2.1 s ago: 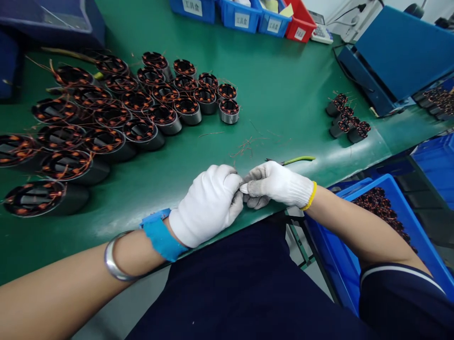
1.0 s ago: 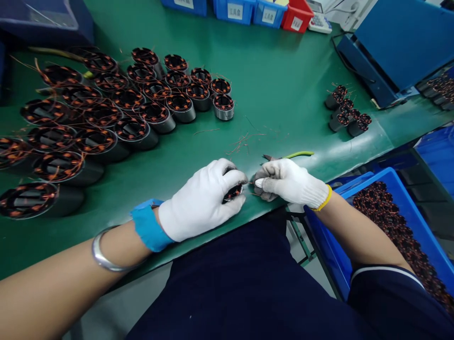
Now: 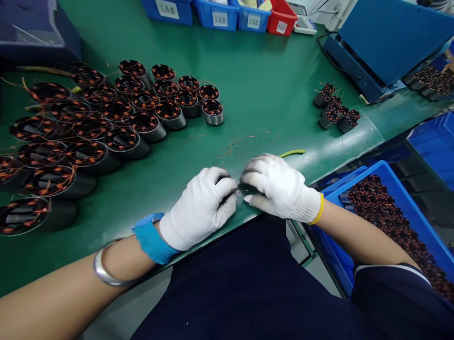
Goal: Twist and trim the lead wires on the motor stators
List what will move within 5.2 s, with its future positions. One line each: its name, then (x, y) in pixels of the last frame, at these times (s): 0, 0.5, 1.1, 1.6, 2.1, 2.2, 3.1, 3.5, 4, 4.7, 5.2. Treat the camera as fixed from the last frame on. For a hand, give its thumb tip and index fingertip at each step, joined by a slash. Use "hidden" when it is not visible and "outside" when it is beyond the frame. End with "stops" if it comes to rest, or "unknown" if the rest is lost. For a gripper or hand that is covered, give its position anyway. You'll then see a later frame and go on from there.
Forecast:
copper-wound motor stator: (226, 192) (228, 193) (222, 194) (236, 186) (239, 208) (240, 192) (229, 196) (228, 199) (219, 198) (201, 179) (204, 174)
green-handled cutting pliers: (284, 156) (284, 156) (284, 156) (284, 156) (284, 156) (284, 156) (284, 156) (284, 156) (284, 156) (278, 164) (275, 167)
left hand: (234, 195)/(236, 193) (233, 192)/(235, 192) (231, 200)/(230, 165) (228, 207)/(230, 178) (239, 197)/(240, 199) (238, 217)/(234, 206) (239, 210)/(237, 171) (233, 203)/(238, 185) (227, 205)/(230, 190) (212, 176)/(213, 180) (214, 170)/(215, 173)
right hand: (250, 194)/(247, 183) (242, 191)/(237, 178) (234, 197)/(238, 200) (251, 198)/(252, 202) (256, 205)/(259, 209) (261, 199)/(261, 204) (248, 195)/(251, 202) (246, 197)/(248, 201) (254, 191)/(243, 196) (288, 178)/(286, 156) (272, 194)/(259, 160)

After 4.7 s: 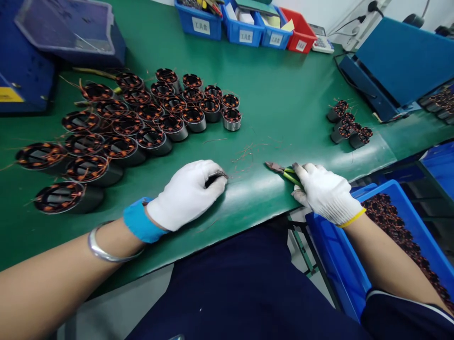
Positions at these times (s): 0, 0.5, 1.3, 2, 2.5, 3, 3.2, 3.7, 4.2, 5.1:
copper-wound motor stator: (214, 180) (218, 176) (218, 178) (234, 189) (253, 176) (259, 168) (253, 178) (248, 183) (252, 183) (235, 191)
green-handled cutting pliers: (287, 174) (287, 177) (253, 195) (278, 170) stops
left hand: (225, 179)/(225, 182) (227, 174)/(227, 177) (230, 177)/(229, 176) (240, 196)/(243, 180) (225, 198)/(205, 208) (248, 215)/(230, 216) (250, 185)/(234, 200) (206, 147)/(200, 171) (168, 128)/(171, 146) (243, 182)/(245, 176)
right hand: (295, 188)/(296, 166) (280, 202)/(270, 168) (248, 211)/(237, 197) (235, 196)/(237, 159) (251, 181)/(252, 156) (257, 171)/(263, 154) (250, 183)/(259, 163) (245, 188)/(248, 166) (250, 185)/(254, 169) (227, 205)/(239, 183)

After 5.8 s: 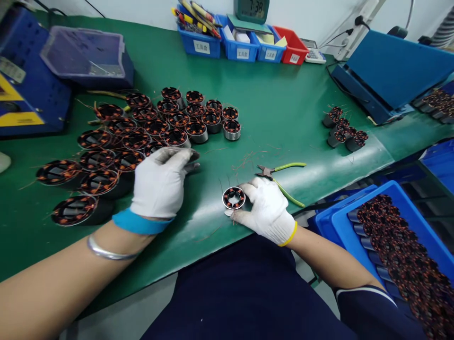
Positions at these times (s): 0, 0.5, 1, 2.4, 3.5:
green-handled cutting pliers: (276, 175) (276, 177) (275, 173) (259, 176) (253, 167)
left hand: (196, 151)/(198, 155) (236, 186)/(226, 161) (237, 184)/(230, 162) (238, 182)/(235, 160) (237, 183)/(235, 158)
right hand: (227, 216)/(238, 192) (293, 206)/(293, 161) (282, 181)/(280, 166) (269, 180)/(257, 166) (258, 158)/(256, 152)

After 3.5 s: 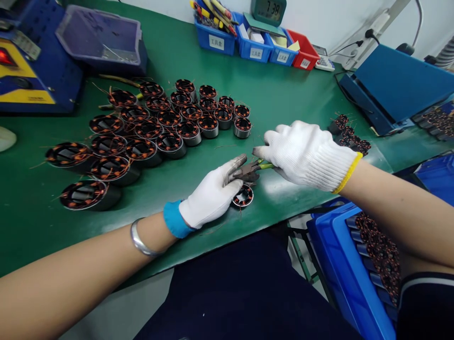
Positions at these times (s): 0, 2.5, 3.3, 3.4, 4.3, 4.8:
green-handled cutting pliers: (261, 166) (296, 168) stops
copper-wound motor stator: (172, 145) hidden (194, 138) (183, 138) (242, 198) (240, 194)
right hand: (269, 158)/(266, 152) (317, 148)/(329, 138) (227, 289)/(200, 249) (208, 273)/(185, 233) (262, 212)/(264, 193) (245, 181)/(245, 182)

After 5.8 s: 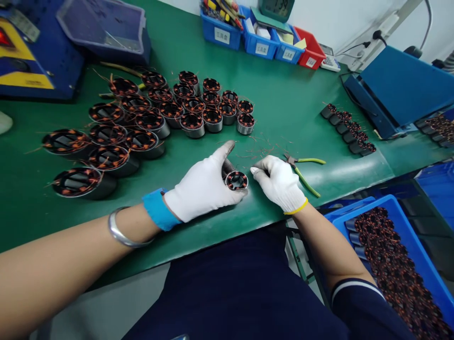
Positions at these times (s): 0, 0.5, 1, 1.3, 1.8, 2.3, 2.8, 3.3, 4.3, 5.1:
copper-wound motor stator: (236, 182) (232, 179) (230, 176) (231, 179) (236, 185) (237, 189) (238, 190) (237, 189) (254, 210) (257, 209)
left hand: (246, 188)/(232, 141) (243, 186)/(230, 139) (239, 187)/(235, 141) (239, 188)/(243, 157) (243, 192)/(246, 184) (244, 191)/(245, 190) (244, 189)/(246, 190) (241, 203)/(245, 183) unknown
right hand: (251, 168)/(252, 172) (243, 166)/(242, 170) (246, 195)/(243, 162) (251, 186)/(248, 178) (258, 192)/(252, 186) (274, 202)/(268, 190) (258, 188)/(252, 174) (244, 192)/(247, 199) (272, 218)/(271, 225) (269, 217)/(267, 224)

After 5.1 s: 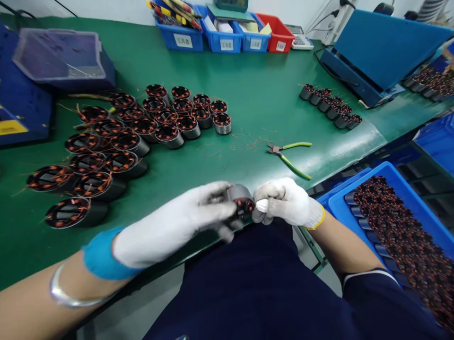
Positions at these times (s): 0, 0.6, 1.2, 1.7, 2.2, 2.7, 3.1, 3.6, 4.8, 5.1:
green-handled cutting pliers: (285, 153) (285, 153) (285, 153) (285, 153) (285, 153) (286, 154) (286, 162) (278, 162) (249, 166) (261, 157)
copper-wound motor stator: (240, 202) (231, 205) (223, 194) (210, 181) (214, 179) (207, 173) (204, 178) (205, 181) (205, 181) (225, 184)
left hand: (240, 202)/(241, 211) (238, 210)/(242, 192) (230, 179)/(234, 192) (230, 178)/(227, 173) (235, 185)/(223, 165) (216, 184)/(211, 171) (222, 183)/(206, 161) (217, 167)/(218, 172) (213, 191)/(204, 177) (228, 189)/(232, 173)
right hand: (253, 207)/(256, 215) (245, 201)/(248, 209) (249, 194)/(243, 174) (241, 195)/(235, 177) (271, 174)/(267, 174) (293, 177)/(294, 141) (291, 173)/(295, 160) (274, 167)/(267, 148) (244, 177)/(248, 158) (226, 186)/(222, 162)

